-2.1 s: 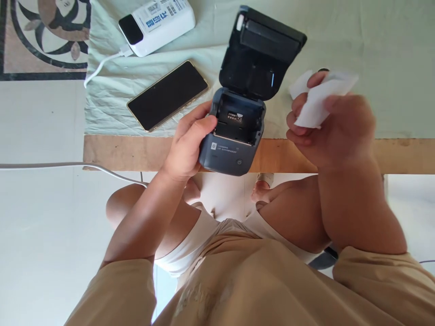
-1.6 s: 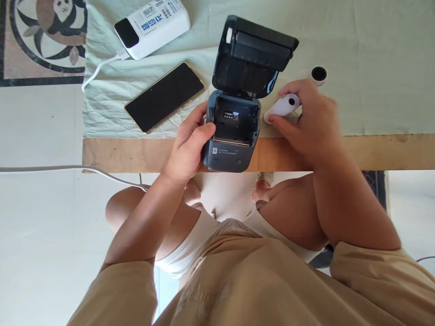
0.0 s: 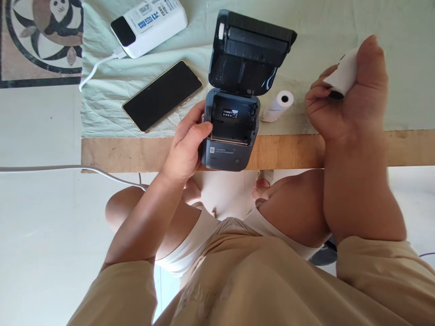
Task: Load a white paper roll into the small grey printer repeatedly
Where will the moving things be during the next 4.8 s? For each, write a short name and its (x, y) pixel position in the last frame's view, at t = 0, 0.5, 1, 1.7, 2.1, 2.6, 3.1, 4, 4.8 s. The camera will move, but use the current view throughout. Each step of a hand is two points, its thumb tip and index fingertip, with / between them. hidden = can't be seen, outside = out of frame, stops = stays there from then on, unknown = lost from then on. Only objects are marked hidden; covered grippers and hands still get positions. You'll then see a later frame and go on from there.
small grey printer: (234, 117) (233, 117) (226, 128) (228, 112) (234, 114) (226, 120) (230, 123) (223, 118) (227, 116)
thin white paper roll with wide black core: (343, 74) (353, 70) (242, 115) (222, 133) (234, 137) (226, 155) (227, 162) (224, 151) (227, 147)
left hand: (209, 120)/(221, 109) (209, 120)/(221, 113) (204, 120)/(213, 112) (208, 121)/(217, 104) (225, 146)/(215, 96) (205, 142)/(212, 103) (207, 136)/(214, 101) (188, 103)/(211, 104) (202, 106)/(212, 107)
right hand: (350, 35)/(342, 64) (384, 47)/(349, 53) (242, 125)/(240, 82) (223, 146)/(231, 152) (282, 81)/(278, 35) (237, 136)/(233, 118) (227, 143)/(231, 88) (233, 137)/(231, 82) (250, 132)/(259, 126)

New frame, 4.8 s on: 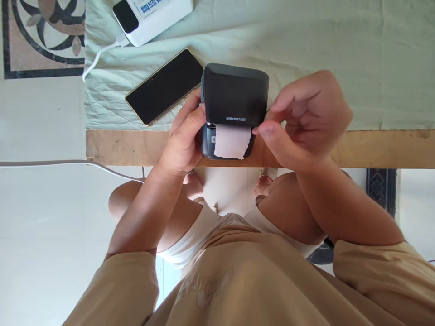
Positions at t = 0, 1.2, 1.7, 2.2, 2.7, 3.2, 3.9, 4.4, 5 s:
thick white paper roll with narrow core: (297, 91) (297, 91) (297, 91) (284, 99) (330, 59) (248, 101) (229, 126) (240, 135) (237, 144)
thin white paper roll with wide black core: (232, 142) (307, 82) (338, 72) (334, 78) stops
left hand: (206, 97)/(217, 99) (216, 109)/(225, 110) (208, 97)/(220, 98) (205, 104)/(222, 97) (207, 103)/(222, 97) (206, 113)/(225, 94) (221, 131)/(222, 100) (236, 142)/(229, 102) (237, 132)/(230, 108)
right hand: (258, 126)/(268, 120) (312, 104)/(303, 54) (317, 94)/(333, 71) (265, 118)/(274, 84) (314, 95)/(327, 51) (254, 109)/(237, 109) (235, 151)/(234, 161) (291, 90)/(294, 35) (247, 130)/(253, 116)

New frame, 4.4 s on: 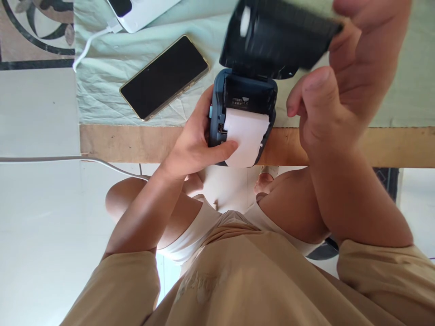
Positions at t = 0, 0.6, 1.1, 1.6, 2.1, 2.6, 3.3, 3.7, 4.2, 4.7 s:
small grey printer: (245, 102) (241, 106) (243, 109) (242, 102) (228, 98) (229, 98) (245, 97) (240, 101) (240, 98) (233, 97)
thick white paper roll with narrow core: (245, 131) (241, 141) (240, 150) (240, 148) (227, 138) (225, 139) (242, 116) (244, 127) (257, 110) (307, 73)
left hand: (239, 138)/(232, 95) (241, 128)/(233, 102) (228, 142)/(231, 85) (203, 82)/(218, 58) (185, 74)/(217, 82) (197, 80)/(207, 102) (229, 86)/(233, 86) (219, 94)/(242, 94) (214, 106)/(234, 89) (194, 69)/(227, 89)
right hand: (306, 79)/(310, 15) (251, 126)/(258, 111) (245, 135)/(248, 69) (252, 138)/(248, 56) (239, 130)/(238, 56) (238, 134)/(236, 55) (310, 62)/(318, 88) (245, 140)/(243, 96) (259, 129)/(256, 98) (269, 100)/(286, 86)

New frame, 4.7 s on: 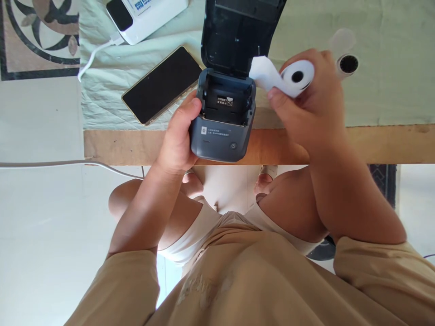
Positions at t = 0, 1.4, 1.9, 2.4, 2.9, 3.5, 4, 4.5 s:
thick white paper roll with narrow core: (291, 79) (278, 90) stops
thin white paper roll with wide black core: (344, 63) (357, 40) (353, 44) (343, 55) (297, 75) (227, 105) (223, 121) (232, 128)
left hand: (189, 78)/(220, 95) (195, 89)/(215, 92) (195, 90)/(216, 90) (200, 90)/(219, 90) (207, 92)/(219, 91) (196, 107)/(216, 90) (209, 123)/(215, 93) (219, 156)/(217, 92)
right hand: (260, 103)/(275, 91) (360, 54)/(354, 33) (352, 55)/(351, 45) (349, 50)/(342, 46) unknown

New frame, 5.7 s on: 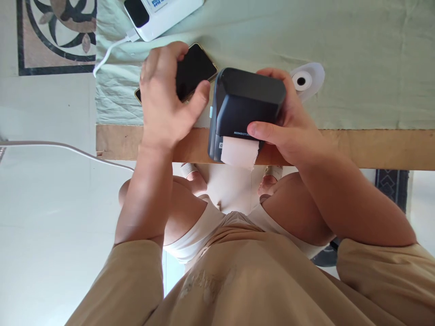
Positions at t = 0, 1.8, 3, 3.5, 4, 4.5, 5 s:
small grey printer: (245, 112) (239, 109) (252, 104) (242, 106) (238, 105) (236, 102) (233, 101)
thick white paper roll with narrow core: (303, 82) (303, 82) (303, 82) (303, 82) (303, 82) (303, 82) (293, 83)
thin white paper roll with wide black core: (239, 152) (233, 143) (248, 125) (267, 113) (365, 56) (356, 65) (356, 65)
black smartphone: (182, 76) (174, 87) stops
left hand: (214, 103)/(193, 58) (202, 79)/(222, 102) (232, 98)/(241, 105) (236, 104)/(236, 113) (205, 77)/(228, 99) (195, 75)/(228, 96) (204, 86)/(225, 95)
right hand: (246, 131)/(250, 81) (244, 134)/(241, 77) (253, 128)/(252, 108) (272, 128)/(273, 86) (328, 82)/(359, 51) (329, 100)/(343, 49) (275, 105)/(297, 51)

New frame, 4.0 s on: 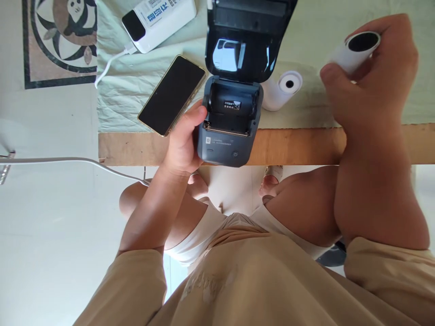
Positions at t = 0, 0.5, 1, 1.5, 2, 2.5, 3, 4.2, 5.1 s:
thick white paper roll with narrow core: (282, 90) (282, 90) (283, 86) (288, 75) (289, 81) (287, 87) (331, 68) (232, 130) (236, 148)
thin white paper roll with wide black core: (351, 56) (337, 67) stops
left hand: (197, 84)/(221, 104) (188, 83)/(221, 101) (197, 93)/(218, 100) (198, 98)/(211, 108) (196, 104)/(212, 105) (201, 100)/(215, 105) (208, 106)/(220, 100) (230, 136)/(225, 108) (231, 147)/(223, 98)
right hand: (319, 82)/(345, 52) (319, 100)/(327, 51) (268, 106)/(285, 55) (283, 82)/(300, 68) (283, 75)/(292, 63) (279, 72)/(287, 59) (309, 90)/(344, 24) (228, 155)/(231, 154) (240, 136)/(255, 134)

